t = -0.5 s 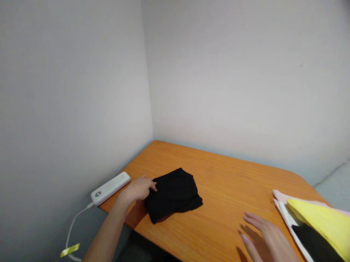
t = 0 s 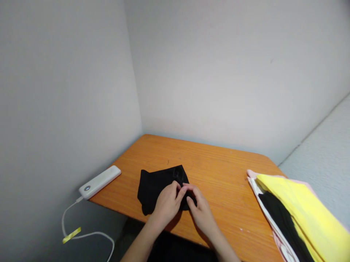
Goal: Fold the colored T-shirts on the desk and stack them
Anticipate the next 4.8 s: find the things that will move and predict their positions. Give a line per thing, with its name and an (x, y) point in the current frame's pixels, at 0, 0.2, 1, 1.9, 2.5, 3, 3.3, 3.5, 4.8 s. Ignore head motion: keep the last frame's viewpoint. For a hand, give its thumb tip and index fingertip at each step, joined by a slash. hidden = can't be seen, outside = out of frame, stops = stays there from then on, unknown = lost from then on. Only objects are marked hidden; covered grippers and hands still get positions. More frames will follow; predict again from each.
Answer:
black T-shirt with white logo: (161, 186) (161, 186) (162, 186) (175, 196) (186, 200) (202, 202) (212, 204) (219, 205) (190, 177)
left hand: (185, 188)/(183, 194) (180, 187)/(177, 194) (176, 192)/(174, 197) (168, 187)/(170, 180) (151, 178)/(148, 177) unknown
right hand: (189, 198)/(185, 189) (186, 196)/(183, 191) (183, 194)/(187, 191) (197, 189)/(199, 191) (220, 184)/(220, 183) unknown

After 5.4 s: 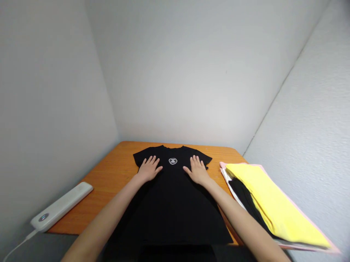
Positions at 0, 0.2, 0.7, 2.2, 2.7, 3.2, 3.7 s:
black T-shirt with white logo: (172, 193) (172, 191) hidden (172, 193) (190, 199) (168, 201) (171, 200)

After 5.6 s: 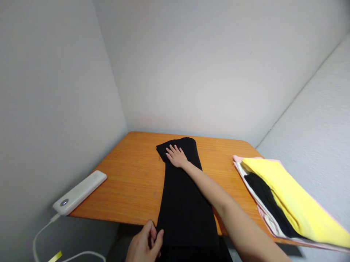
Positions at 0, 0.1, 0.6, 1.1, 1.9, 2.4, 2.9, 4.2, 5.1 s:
black T-shirt with white logo: (185, 191) (185, 190) (184, 185) (184, 185) (184, 185) (183, 169) (182, 170) (184, 170) (185, 174)
left hand: (162, 231)/(156, 244) (161, 230)/(154, 244) (199, 244)/(205, 233) (207, 228)/(203, 221) (183, 152)/(181, 146) (168, 144)/(166, 139) (162, 147)/(158, 148) (179, 151)/(183, 146) (180, 151)/(184, 147)
right hand: (166, 155)/(167, 149) (168, 153)/(169, 147) (187, 162)/(186, 152) (188, 168)/(186, 157) (185, 153)/(188, 146) (184, 153)/(189, 145) (172, 158)/(178, 147) (172, 160)/(178, 153) (169, 167)/(176, 159)

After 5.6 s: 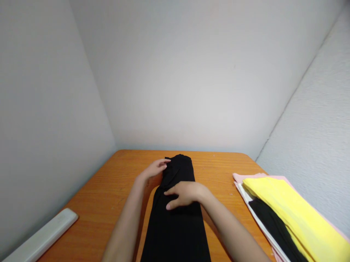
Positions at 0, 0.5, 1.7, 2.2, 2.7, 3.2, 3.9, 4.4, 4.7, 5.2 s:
black T-shirt with white logo: (177, 208) (177, 211) (182, 225) (182, 225) (182, 225) (182, 225) outside (184, 202) (183, 203) (184, 209)
left hand: (166, 167)/(171, 162) (162, 191)/(167, 185) (158, 196)/(167, 187) (163, 254)/(168, 225) outside outside outside (167, 176)/(165, 179) (166, 183)/(162, 178) (183, 196)/(178, 184)
right hand: (166, 209)/(163, 195) (171, 176)/(173, 167) (172, 177)/(172, 165) (191, 235)/(184, 215) outside outside outside (202, 175)/(203, 180) (199, 180)/(202, 180) (183, 198)/(186, 184)

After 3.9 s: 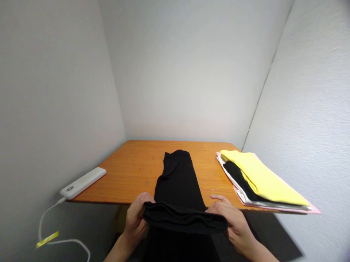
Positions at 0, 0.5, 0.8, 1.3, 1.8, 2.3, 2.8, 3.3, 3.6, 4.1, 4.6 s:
black T-shirt with white logo: (179, 189) (178, 167) (178, 170) (178, 172) (178, 172) (178, 179) (177, 178) (190, 183) (244, 149) (254, 173) (256, 179)
left hand: (152, 213)/(153, 211) (167, 147)/(165, 151) (166, 155)/(163, 153) (178, 162)/(174, 157) (177, 164)/(173, 158) (177, 169)/(173, 163) (166, 162)/(160, 162) unknown
right hand: (216, 220)/(207, 222) (191, 146)/(192, 151) (190, 154)/(193, 155) (178, 164)/(180, 157) (178, 165)/(180, 158) (178, 170)/(181, 162) (193, 172)/(203, 172) (206, 178)/(210, 173) (266, 144)/(276, 140) (272, 180)/(274, 174) (257, 164)/(255, 157)

